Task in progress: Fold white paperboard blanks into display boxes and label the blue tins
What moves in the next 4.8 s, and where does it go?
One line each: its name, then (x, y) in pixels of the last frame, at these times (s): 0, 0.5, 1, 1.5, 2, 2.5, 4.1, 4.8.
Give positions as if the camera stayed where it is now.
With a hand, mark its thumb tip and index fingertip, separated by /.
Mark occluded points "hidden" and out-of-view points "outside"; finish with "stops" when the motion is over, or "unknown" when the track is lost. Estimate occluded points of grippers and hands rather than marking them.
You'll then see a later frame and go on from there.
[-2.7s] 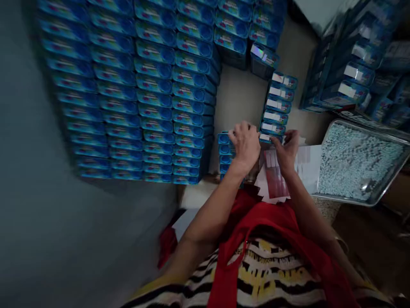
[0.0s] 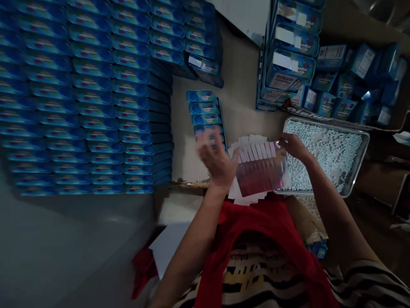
holographic sticker sheet: (261, 168) (276, 176) (267, 182) (265, 181) (263, 174) (255, 172) stops
holographic sticker strip: hidden hidden hidden hidden hidden (240, 138) (198, 96) (198, 96)
holographic sticker strip: hidden hidden hidden hidden hidden (260, 156) (214, 107) (193, 108)
left hand: (242, 146)/(218, 127) (276, 143)/(278, 145) (266, 151)/(267, 153) (261, 150)/(262, 151) (257, 134)/(268, 145) (231, 133)/(231, 137) (176, 99)/(175, 102) (184, 106)/(183, 112)
right hand: (280, 144)/(275, 143) (284, 145)/(277, 137) (275, 161)/(268, 153) (271, 158)/(269, 157) (278, 154)/(282, 157) (244, 135)/(251, 139) (195, 72)/(213, 81) (198, 103)/(208, 101)

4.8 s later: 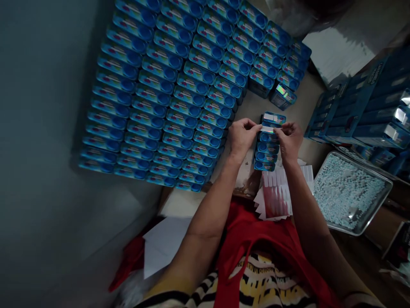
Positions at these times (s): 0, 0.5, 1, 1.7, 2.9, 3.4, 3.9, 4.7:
holographic sticker sheet: (283, 191) (283, 191) (283, 191) (282, 191) (296, 192) (307, 208) (300, 199) (300, 191)
left hand: (260, 126)/(257, 130) (260, 125)/(256, 128) (253, 135)/(245, 133) (262, 186)/(256, 185) (284, 193)/(282, 191) (317, 199)/(315, 199) (294, 182)/(288, 181) (286, 175)/(283, 175)

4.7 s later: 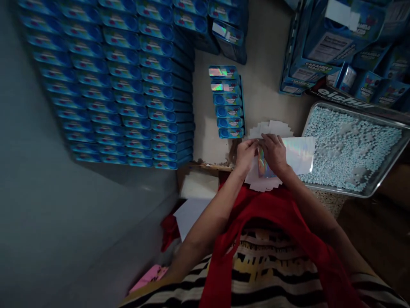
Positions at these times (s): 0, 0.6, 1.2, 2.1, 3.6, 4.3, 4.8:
holographic sticker strip: hidden hidden hidden (265, 152) (222, 97) stops
holographic sticker strip: hidden hidden hidden hidden (236, 103) (216, 113) (220, 109)
right hand: (261, 143)/(258, 137) (262, 156)/(262, 155) (263, 155)/(263, 156) (268, 152)/(274, 154) (223, 77)/(239, 89) (221, 109)/(234, 99) (229, 107)/(237, 94)

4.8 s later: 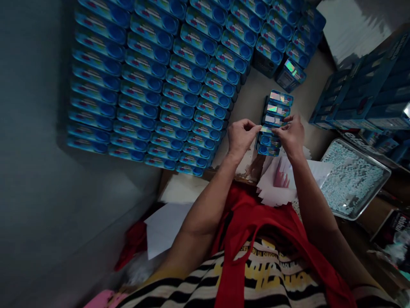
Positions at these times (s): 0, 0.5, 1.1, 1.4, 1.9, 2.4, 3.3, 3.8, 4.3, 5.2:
holographic sticker strip: hidden hidden hidden hidden hidden (300, 176) (266, 141) (270, 142) stops
holographic sticker strip: hidden hidden hidden hidden hidden hidden hidden (275, 152) (276, 158) (264, 155)
left hand: (260, 126)/(257, 130) (254, 131)/(247, 132) (285, 162)/(287, 163) (286, 163)/(288, 164) (286, 161)/(287, 160) (278, 156)/(289, 166) (260, 136)/(259, 139) unknown
right hand: (274, 129)/(284, 121) (279, 132)/(286, 126) (297, 165)/(293, 159) (290, 169)/(287, 160) (298, 180)/(295, 180) (305, 174)/(302, 176) (272, 137)/(273, 142) (278, 139)/(287, 140) (286, 142)/(287, 144) (273, 152)/(286, 147)

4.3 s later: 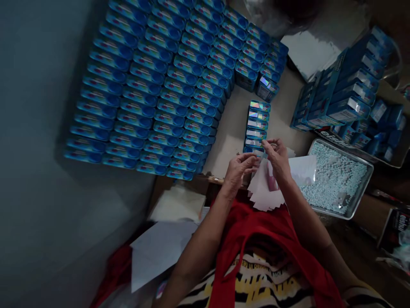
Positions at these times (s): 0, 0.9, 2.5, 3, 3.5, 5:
row of blue tins: (257, 127) (257, 127) (251, 132) outside (398, 84) (398, 84)
white paperboard blank: (266, 184) (266, 184) (266, 184) (266, 184) (266, 184) (264, 197)
holographic sticker strip: (258, 105) (258, 105) (253, 105) outside hidden hidden
holographic sticker strip: (256, 115) (256, 115) (252, 116) outside hidden hidden
holographic sticker strip: (255, 124) (255, 124) (251, 125) outside hidden hidden
holographic sticker strip: (254, 133) (254, 133) (251, 134) outside hidden hidden
holographic sticker strip: (252, 142) (252, 142) (250, 144) (402, 86) hidden hidden
holographic sticker strip: (258, 155) (248, 154) (249, 153) hidden hidden hidden
left hand: (256, 156)/(254, 156) (242, 151)/(239, 155) unknown
right hand: (263, 138)/(266, 142) (256, 150)/(267, 146) (261, 120)/(257, 115) unknown

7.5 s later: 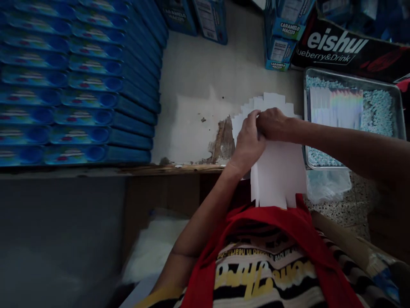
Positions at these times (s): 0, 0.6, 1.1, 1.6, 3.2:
white paperboard blank: (278, 164) (258, 154) (265, 164) (276, 170) (271, 173)
left hand: (261, 135)/(261, 113) (217, 155)/(208, 146) (248, 147)/(252, 123) (269, 145)/(258, 133) (250, 145)/(250, 132)
right hand: (258, 130)/(257, 127) (271, 142)/(286, 139) (278, 137)/(270, 128) (275, 135)/(270, 133) (261, 139)/(260, 141)

